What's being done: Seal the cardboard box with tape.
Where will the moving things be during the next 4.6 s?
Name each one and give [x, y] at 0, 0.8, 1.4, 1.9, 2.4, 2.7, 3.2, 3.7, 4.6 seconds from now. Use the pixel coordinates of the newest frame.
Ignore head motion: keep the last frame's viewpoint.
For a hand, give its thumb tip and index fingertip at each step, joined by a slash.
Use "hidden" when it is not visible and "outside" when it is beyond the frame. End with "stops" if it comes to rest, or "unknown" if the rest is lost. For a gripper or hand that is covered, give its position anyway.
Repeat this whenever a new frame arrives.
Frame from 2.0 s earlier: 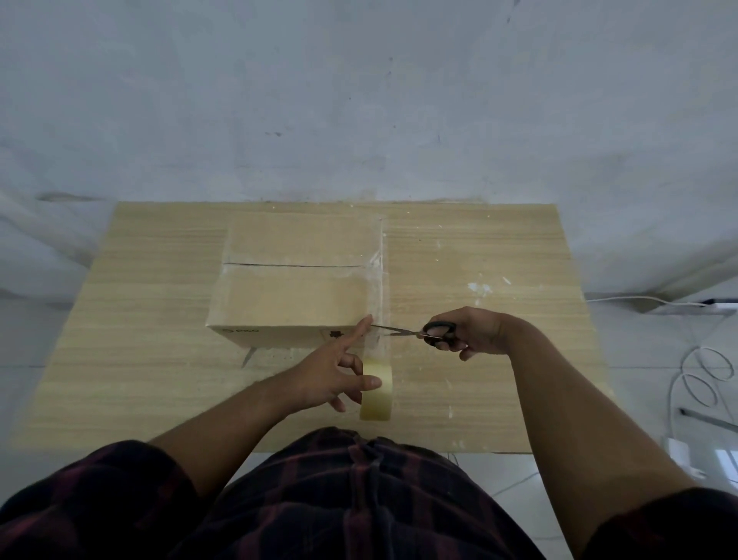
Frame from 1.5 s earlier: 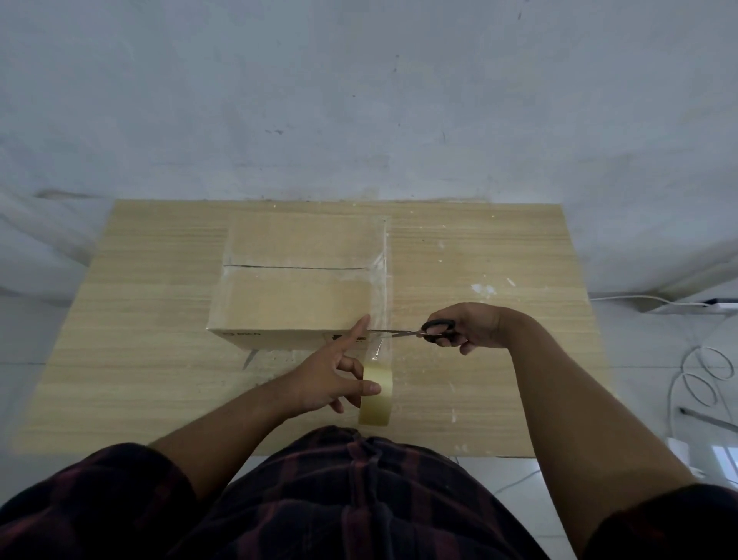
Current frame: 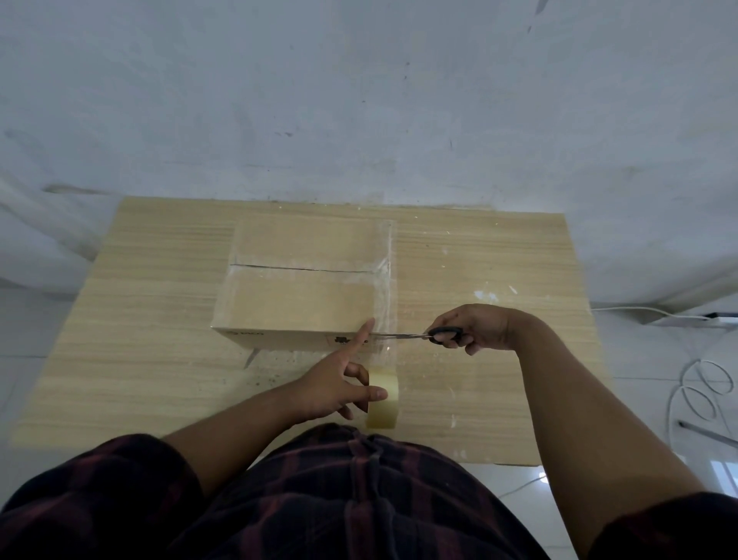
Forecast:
roll of clear yellowish tape: [382, 398] [379, 402] [384, 402] [389, 412] [394, 412] [392, 412] [381, 343] [355, 286] [352, 292]
black-handled scissors: [426, 336] [425, 343] [443, 354] [450, 359] [466, 345] [457, 345] [454, 350] [450, 359] [450, 359]
left hand: [390, 394]/[373, 315] [387, 397]/[372, 315] [391, 402]/[381, 341] [394, 399]/[394, 378] [401, 399]/[401, 378] [399, 399]/[401, 377] [380, 326]/[384, 306] [355, 283]/[350, 260] [354, 289]/[351, 266]
right hand: [439, 341]/[430, 345] [438, 342]/[428, 352] [453, 348]/[438, 354] [457, 355]/[449, 359] [462, 350]/[463, 348] [454, 360]/[456, 355] [421, 317]/[415, 326] [387, 322]/[383, 327] [386, 313]/[390, 309]

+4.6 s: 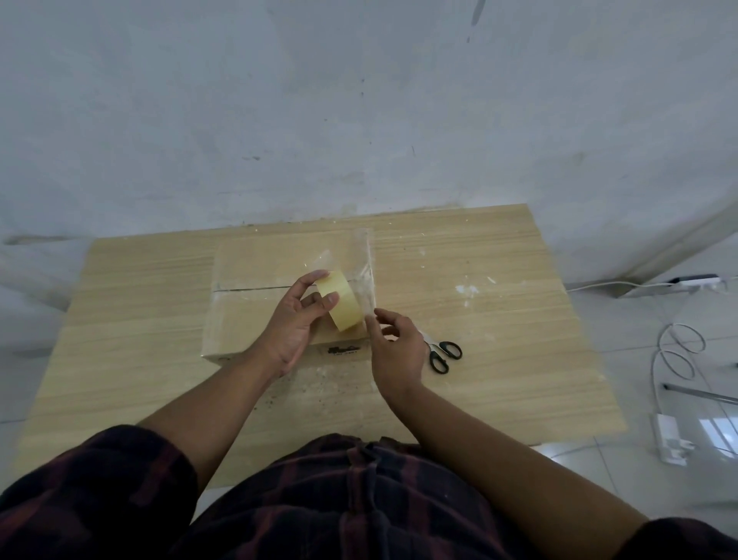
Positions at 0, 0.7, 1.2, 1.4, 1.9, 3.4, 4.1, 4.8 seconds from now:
roll of clear yellowish tape: [339, 300] [340, 300] [337, 301] [341, 300] [345, 298] [326, 257] [326, 252] [325, 250]
left hand: [340, 297]/[334, 276] [341, 296]/[334, 274] [339, 296]/[329, 276] [340, 294]/[333, 274] [349, 290]/[337, 271] [328, 257]/[317, 236] [326, 248]/[317, 231] [326, 246]/[316, 229]
right hand: [375, 316]/[377, 312] [376, 327]/[363, 326] [376, 314]/[376, 290] [374, 312]/[377, 290] [377, 307]/[379, 283] [359, 271]/[365, 257] [358, 261]/[370, 236] [358, 246]/[366, 218]

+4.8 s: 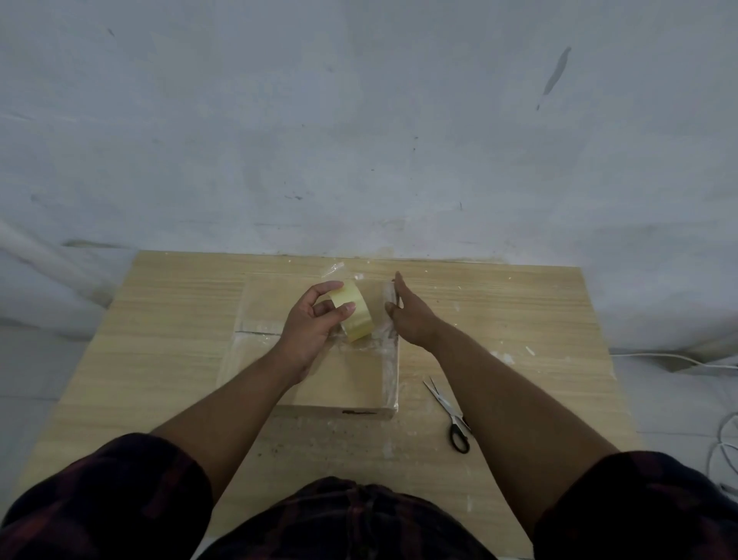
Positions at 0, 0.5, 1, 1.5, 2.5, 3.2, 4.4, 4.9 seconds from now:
roll of clear yellowish tape: [352, 311] [353, 313] [336, 345] [333, 360] [206, 338] [192, 342] [176, 355] [178, 357]
left hand: [353, 308]/[346, 287] [356, 312]/[347, 291] [337, 340]/[332, 319] [336, 347]/[335, 330] [206, 340]/[198, 321] [195, 349]/[205, 346] [182, 328]/[196, 356] [185, 330]/[199, 356]
right hand: [388, 302]/[400, 272] [383, 299]/[400, 299] [382, 307]/[391, 279] [343, 283]/[337, 301] [219, 286]/[220, 277] [230, 284]/[229, 280] [249, 278]/[246, 275] [252, 280]/[251, 276]

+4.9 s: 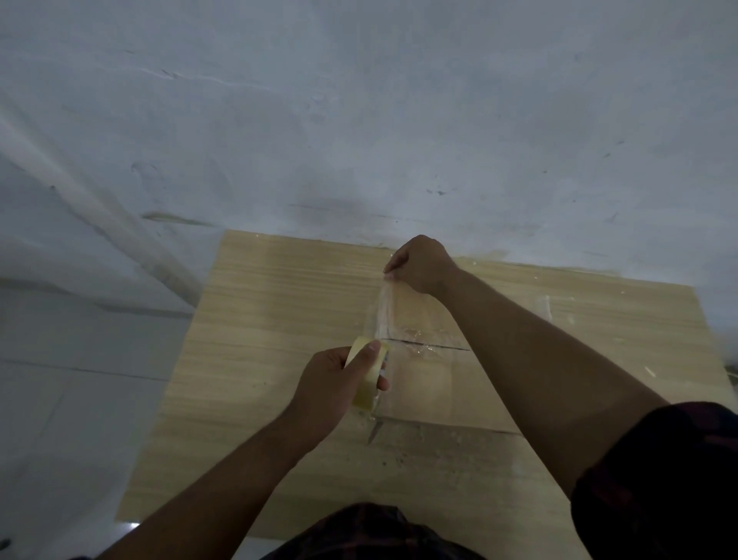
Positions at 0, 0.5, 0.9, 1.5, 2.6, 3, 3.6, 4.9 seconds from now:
roll of clear yellowish tape: [367, 372] [375, 375] [378, 376] [368, 378] [373, 397] [373, 425] [366, 478] [369, 483]
left hand: [374, 342]/[386, 371] [384, 363]/[394, 372] [386, 361]/[396, 367] [382, 371]/[389, 381] [383, 390]/[392, 407] [384, 413]/[394, 436] [373, 458]/[388, 480] [379, 476]/[387, 476]
right hand: [389, 280]/[388, 275] [389, 276]/[396, 249] [401, 310]/[391, 274] [398, 330]/[392, 283] [407, 389]/[390, 293] [407, 388]/[391, 294] [401, 347]/[385, 293] [410, 379]/[378, 338]

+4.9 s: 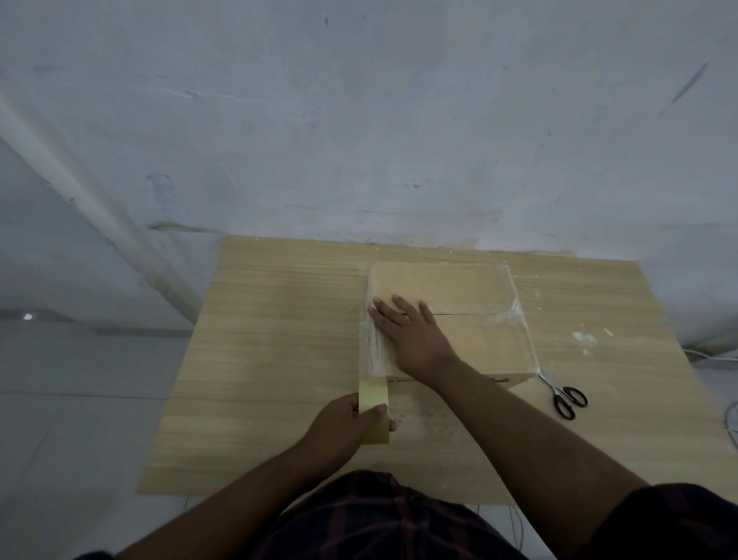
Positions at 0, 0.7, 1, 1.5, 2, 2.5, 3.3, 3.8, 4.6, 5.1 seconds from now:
roll of clear yellowish tape: [374, 411] [376, 416] [376, 416] [376, 416] [374, 415] [375, 415] [367, 383] [370, 419] [373, 408] [374, 393]
left hand: [381, 402]/[388, 406] [384, 415]/[390, 417] [386, 412]/[390, 418] [385, 413]/[392, 418] [383, 415]/[388, 424] [384, 417]/[390, 421] [370, 368]/[377, 375] [366, 392]/[382, 420] [373, 392]/[362, 401] [377, 406]/[369, 406]
right hand: [402, 338]/[372, 303] [400, 341]/[375, 311] [401, 355]/[376, 332] [389, 381]/[376, 354] [369, 336]/[371, 303] [372, 305]/[372, 275] [391, 325]/[392, 298] [392, 327]/[393, 297] [446, 346]/[444, 313] [467, 356]/[463, 321]

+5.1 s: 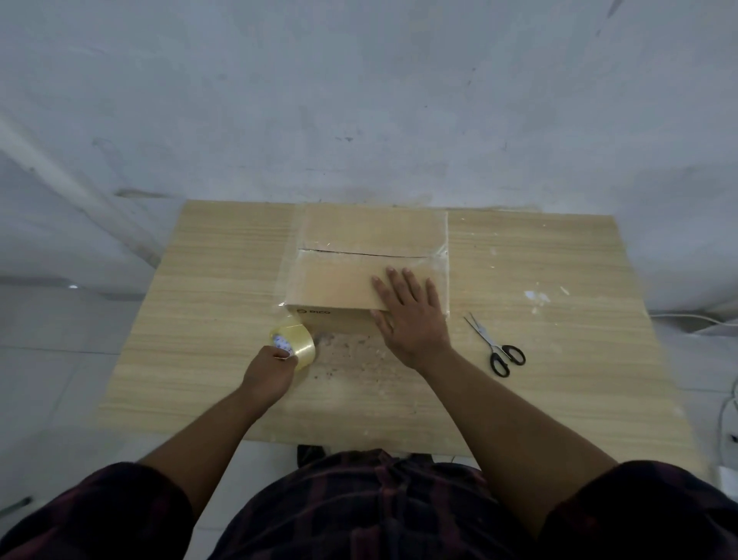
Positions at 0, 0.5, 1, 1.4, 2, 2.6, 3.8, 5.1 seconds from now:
roll of clear yellowish tape: [293, 345] [292, 347] [292, 347] [292, 347] [292, 347] [297, 346] [262, 370] [264, 375]
black-handled scissors: [495, 348] [495, 348] [498, 348] [498, 349] [489, 331] [353, 258] [323, 291] [307, 307]
left hand: [292, 357]/[289, 357] [361, 344]/[365, 324] [452, 369]/[457, 321] [434, 371]/[450, 324] [341, 336]/[331, 300] [296, 334]/[257, 329] [265, 346]/[276, 342] [266, 345]/[275, 345]
right hand: [376, 309]/[379, 276] [420, 321]/[426, 284] [506, 362]/[510, 355] [504, 363]/[510, 365] [476, 340]/[479, 348] [345, 275]/[364, 253] [320, 290]/[324, 299] [304, 307]/[314, 318]

